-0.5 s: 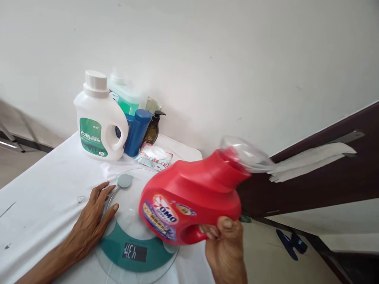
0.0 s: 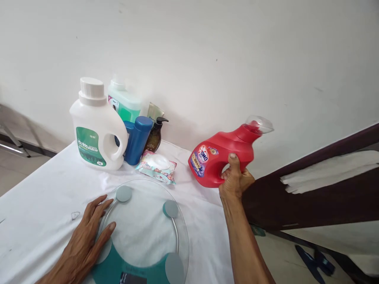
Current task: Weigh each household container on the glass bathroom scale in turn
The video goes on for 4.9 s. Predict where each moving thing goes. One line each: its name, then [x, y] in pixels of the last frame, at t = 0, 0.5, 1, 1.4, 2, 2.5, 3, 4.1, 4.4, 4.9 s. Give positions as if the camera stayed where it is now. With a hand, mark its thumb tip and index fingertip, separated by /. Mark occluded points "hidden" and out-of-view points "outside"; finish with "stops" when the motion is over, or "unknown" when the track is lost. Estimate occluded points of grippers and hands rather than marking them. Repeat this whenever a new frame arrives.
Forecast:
red OMO detergent bottle: [224, 154] [209, 148] [202, 147] [194, 147] stops
white jug with green label: [98, 129] [98, 129] [98, 129] [98, 129] [94, 136] [140, 154] [185, 213] [210, 185] stops
left hand: [111, 220]/[114, 201] [113, 220]/[114, 200] [111, 221]/[113, 201] [109, 224]/[111, 202] [109, 228]/[110, 205] [107, 225]/[110, 205] [106, 223]/[110, 205] [112, 226]/[113, 205] stops
right hand: [231, 153]/[232, 171] [216, 144]/[213, 154] unknown

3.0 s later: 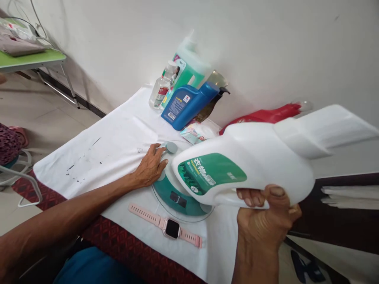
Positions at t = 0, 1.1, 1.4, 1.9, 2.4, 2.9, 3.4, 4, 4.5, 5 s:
white jug with green label: [252, 162] [266, 156] [266, 156] [266, 156] [243, 158] [247, 158] [302, 147] [263, 128] stops
right hand: [261, 179]/[266, 203] [222, 197]/[222, 212] [221, 199]/[220, 212] [220, 195]/[220, 212] [297, 206]/[253, 191] [283, 177]/[279, 201] [331, 147]/[327, 171] [276, 125]/[270, 137] [209, 132]/[229, 117] [194, 136]/[209, 130]

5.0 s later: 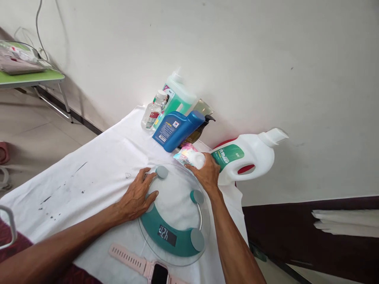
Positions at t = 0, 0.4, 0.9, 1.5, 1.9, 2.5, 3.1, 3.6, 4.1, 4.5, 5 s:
pack of wet wipes: [190, 157] [184, 198] [180, 208] [180, 208] [180, 208] [180, 208] [174, 207] [225, 204] [240, 224] stops
blue shampoo bottle: [177, 130] [177, 130] [177, 130] [177, 130] [177, 130] [177, 130] [177, 130] [177, 130] [177, 130] [192, 143] [226, 172]
left hand: [155, 190]/[159, 175] [153, 186]/[158, 175] [154, 184]/[156, 174] [159, 182]/[157, 171] [157, 181]/[155, 171] [156, 181]/[155, 173] [157, 181]/[154, 171] [155, 181]/[154, 172] stops
right hand: [184, 161]/[199, 155] [177, 208]/[192, 187] [230, 222]/[222, 209] [218, 226]/[212, 209] [211, 221]/[208, 206] [212, 222]/[208, 207] [167, 218]/[186, 194] [217, 199]/[237, 199] [185, 145]/[199, 139] unknown

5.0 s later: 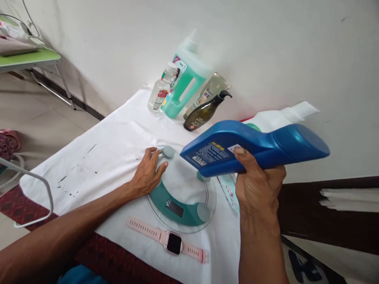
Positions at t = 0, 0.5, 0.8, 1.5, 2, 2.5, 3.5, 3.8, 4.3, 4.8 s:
blue shampoo bottle: [249, 148] [232, 170] [234, 169] [234, 169] [234, 169] [234, 169] [247, 152] [246, 136] [239, 138] [242, 136]
right hand: [234, 144]/[248, 139] [226, 173]/[235, 161] [254, 201]/[235, 184] [228, 195]/[221, 181] [226, 194]/[220, 181] [225, 194]/[219, 181] [242, 149]/[264, 147] [242, 130]/[267, 138] [245, 129]/[284, 138] [200, 103]/[212, 104]

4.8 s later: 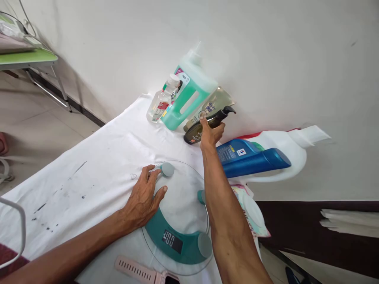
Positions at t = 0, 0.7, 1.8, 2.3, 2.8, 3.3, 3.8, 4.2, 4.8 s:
dark olive pump bottle: [205, 126] [236, 197] [239, 208] [239, 208] [239, 208] [239, 208] [232, 207] [234, 203] [240, 176]
right hand: [202, 118]/[213, 120] [227, 191]/[233, 179] [225, 231]/[223, 211] [230, 234]/[225, 213] [234, 236]/[224, 214] [238, 235]/[225, 216] [219, 218]/[243, 194] [234, 199]/[248, 181] [234, 166]/[255, 169]

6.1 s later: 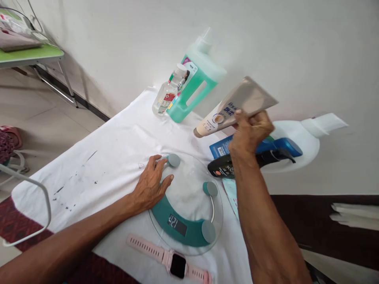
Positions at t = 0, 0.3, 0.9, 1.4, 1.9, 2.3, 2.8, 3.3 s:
beige Rejoice tube: [236, 108] [256, 157] [253, 169] [253, 169] [253, 169] [253, 169] [241, 169] [334, 216]
right hand: [234, 110]/[237, 112] [257, 168]/[265, 165] [278, 233]/[258, 206] [241, 224]/[229, 209] [241, 224]/[228, 209] [239, 224]/[231, 210] [233, 190]/[232, 183] [316, 226]/[306, 218]

